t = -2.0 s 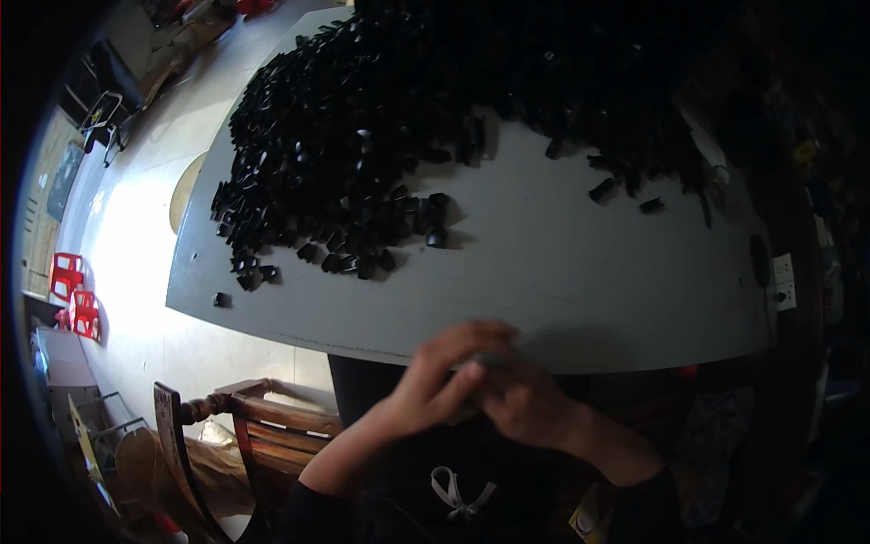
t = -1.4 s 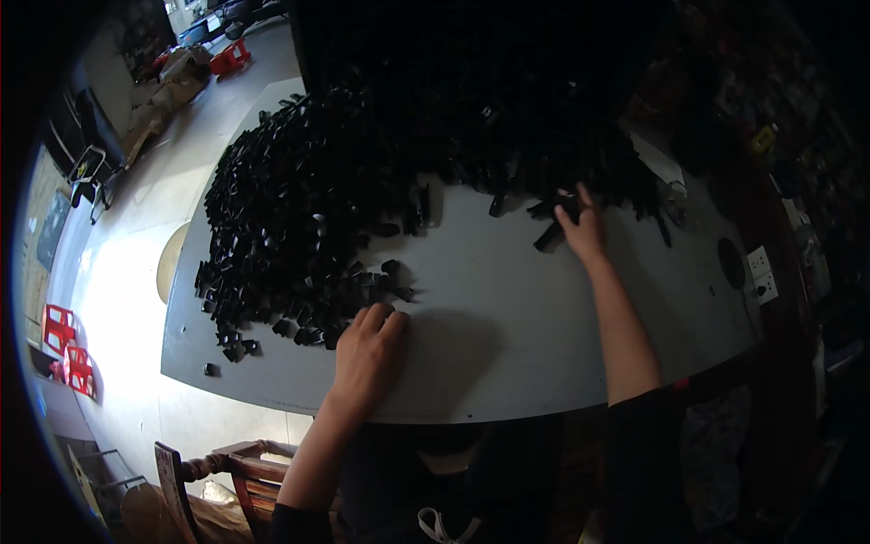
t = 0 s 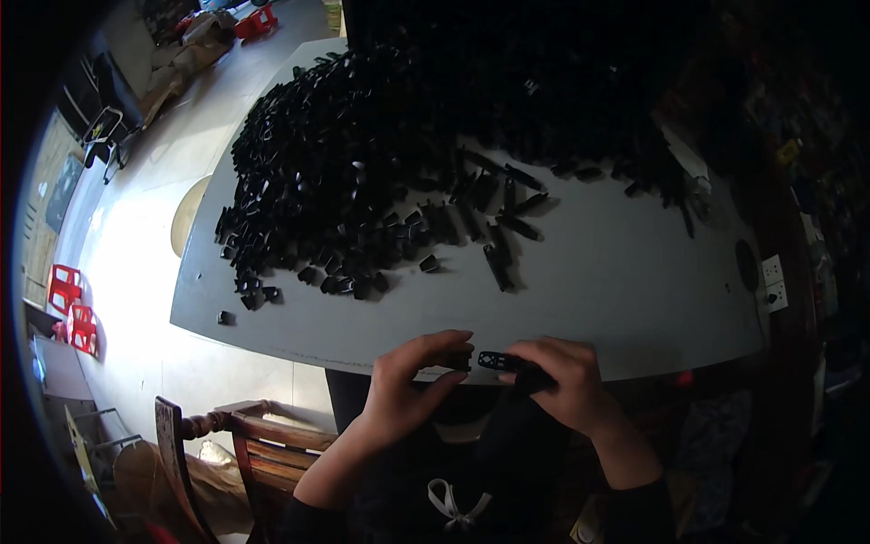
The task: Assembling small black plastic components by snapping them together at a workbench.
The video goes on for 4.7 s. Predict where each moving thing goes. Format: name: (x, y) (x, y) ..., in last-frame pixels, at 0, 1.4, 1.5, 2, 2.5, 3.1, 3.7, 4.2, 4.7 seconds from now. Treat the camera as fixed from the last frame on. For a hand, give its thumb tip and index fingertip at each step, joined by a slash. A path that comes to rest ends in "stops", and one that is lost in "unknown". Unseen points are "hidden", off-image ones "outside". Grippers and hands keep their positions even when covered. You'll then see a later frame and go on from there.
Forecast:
long black plastic clip body: (500, 362) (498, 302) (500, 322) (510, 387) (504, 350) (497, 310) hidden hidden hidden
long black plastic clip body: (498, 268) (485, 285) (487, 299) (487, 360) (488, 328) (489, 296) hidden hidden hidden
long black plastic clip body: (499, 242) (499, 242) (499, 242) (499, 242) (499, 242) (488, 281) (458, 353) hidden hidden
small black plastic cap: (430, 264) (443, 299) (443, 300) (462, 358) hidden hidden hidden hidden hidden
small black plastic cap: (379, 283) (379, 283) (379, 283) (379, 283) (379, 283) (408, 320) (436, 354) hidden hidden
left hand: (458, 378)/(465, 338) (435, 295)/(436, 288) (440, 313)/(441, 304) (455, 372)/(450, 363) (459, 384)/(488, 393) (388, 288)/(376, 293) (436, 372)/(433, 363) (440, 397)/(471, 389) (389, 320)/(378, 307)
right hand: (501, 376)/(512, 350) (502, 308)/(511, 288) (505, 322)/(507, 300) (511, 368)/(500, 346) (468, 415)/(457, 401) (512, 271)/(496, 272) (478, 368)/(473, 341) (464, 415)/(456, 401) (466, 450)/(446, 397)

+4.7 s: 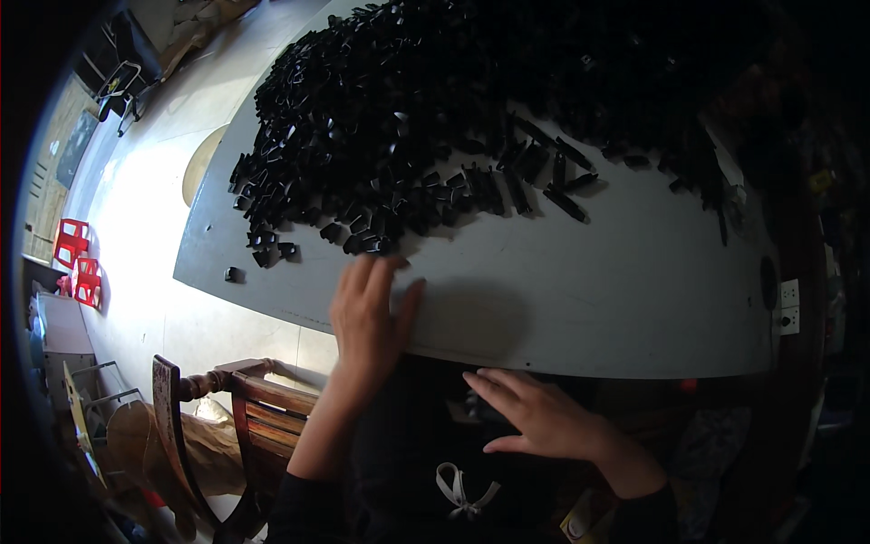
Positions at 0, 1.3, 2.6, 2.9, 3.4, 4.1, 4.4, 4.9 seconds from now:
long black plastic clip body: (517, 193) (486, 358) (541, 254) (510, 346) hidden hidden hidden hidden
long black plastic clip body: (565, 204) (565, 204) hidden (505, 322) (489, 358) (494, 317) (498, 216) (505, 372)
long black plastic clip body: hidden (486, 193) (486, 193) (486, 193) (486, 193) (486, 193) (478, 241) (461, 335)
small black plastic cap: hidden hidden (387, 263) (457, 326) (463, 356) hidden hidden hidden
small black plastic cap: hidden hidden hidden (351, 253) (351, 253) (351, 253) (359, 254) (436, 330)
left hand: (417, 289)/(407, 273) (452, 367)/(453, 361) (379, 275)/(381, 267) (445, 342)/(448, 333) (452, 370)/(452, 363) (399, 303)/(403, 290) (360, 267)/(357, 257) (436, 348)/(433, 338)
right hand: (484, 437)/(471, 379) (501, 373)/(496, 347) (541, 250)/(551, 230) (518, 337)/(509, 305) (500, 363)/(501, 342) (509, 296)/(498, 288) (530, 210)/(508, 198) (516, 350)/(483, 321)

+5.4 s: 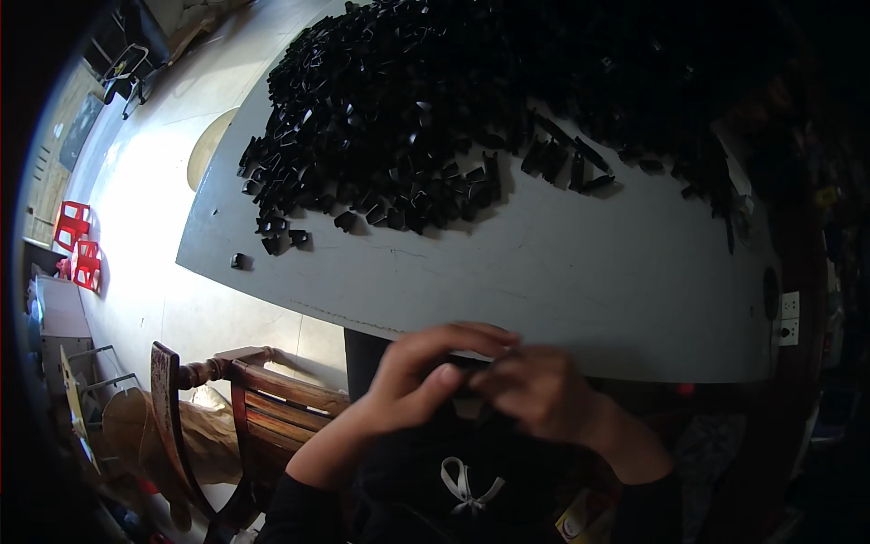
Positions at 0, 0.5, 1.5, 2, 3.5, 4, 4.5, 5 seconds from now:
long black plastic clip body: (492, 177) (492, 177) (527, 312) (533, 344) (599, 285) (598, 386) (581, 397) hidden
long black plastic clip body: (597, 184) (597, 184) (597, 184) (597, 184) (584, 252) (547, 348) (537, 360) hidden
small black plastic cap: hidden hidden (492, 310) (496, 338) hidden hidden hidden hidden
small black plastic cap: hidden hidden hidden hidden (494, 279) (507, 341) (504, 354) hidden
left hand: (464, 369)/(497, 352) (470, 360)/(515, 384) (477, 325)/(485, 313) (481, 353)/(484, 348) (486, 297)/(491, 287) (493, 354)/(498, 348) (492, 369)/(496, 366) (484, 382)/(533, 404)
right hand: (489, 392)/(481, 384) (476, 391)/(476, 388) (560, 328)/(542, 299) (559, 351)/(547, 327) (578, 282)/(589, 269) (559, 366)/(556, 336) (548, 379)/(555, 348) (511, 420)/(502, 400)

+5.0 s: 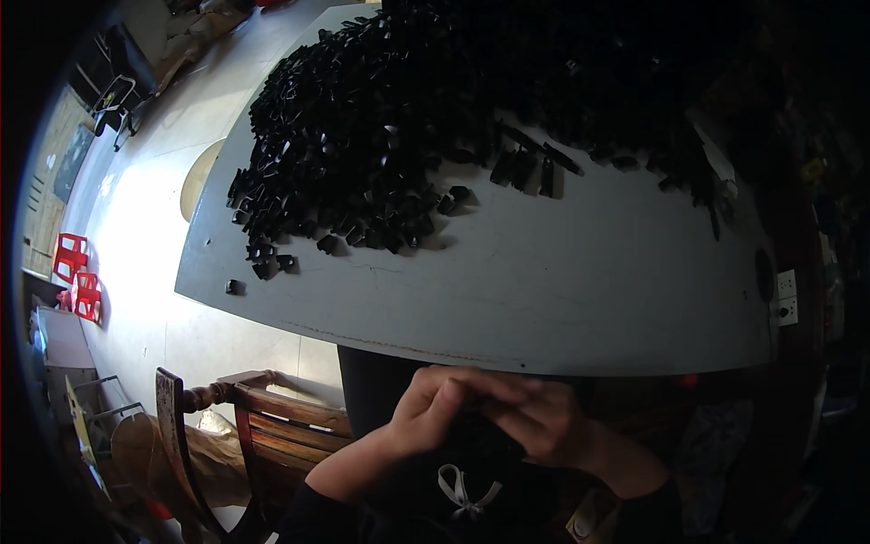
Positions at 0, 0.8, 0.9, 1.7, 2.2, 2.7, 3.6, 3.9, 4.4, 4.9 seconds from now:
long black plastic clip body: hidden hidden hidden (525, 273) (525, 290) (495, 368) (510, 333) (521, 256) (553, 363) (551, 401)
long black plastic clip body: hidden hidden hidden hidden (532, 249) (532, 249) (532, 249) (526, 233) (508, 336) (494, 362)
bunch of long black plastic pieces: (517, 169) (517, 169) (517, 169) (556, 263) (574, 273) stops
small black plastic cap: hidden hidden hidden (397, 247) (397, 247) (397, 247) (397, 247) (423, 278) (475, 339) (469, 359)
small black plastic cap: hidden hidden hidden (503, 264) (484, 285) stops
left hand: (454, 384)/(513, 405) (421, 230)/(408, 222) (415, 236)/(405, 226) (479, 345)/(485, 331) (462, 367)/(466, 355) (466, 379)/(459, 353) (433, 306)/(440, 291) (400, 263)/(403, 253) (462, 359)/(460, 349) (461, 374)/(454, 368)
right hand: (496, 423)/(486, 404) (506, 304)/(511, 283) (503, 213)/(510, 180) (545, 275)/(542, 224) (529, 305)/(540, 289) (520, 381)/(511, 358) (518, 337)/(519, 319) (533, 247)/(544, 239) (507, 350)/(502, 330) (510, 377)/(505, 347)

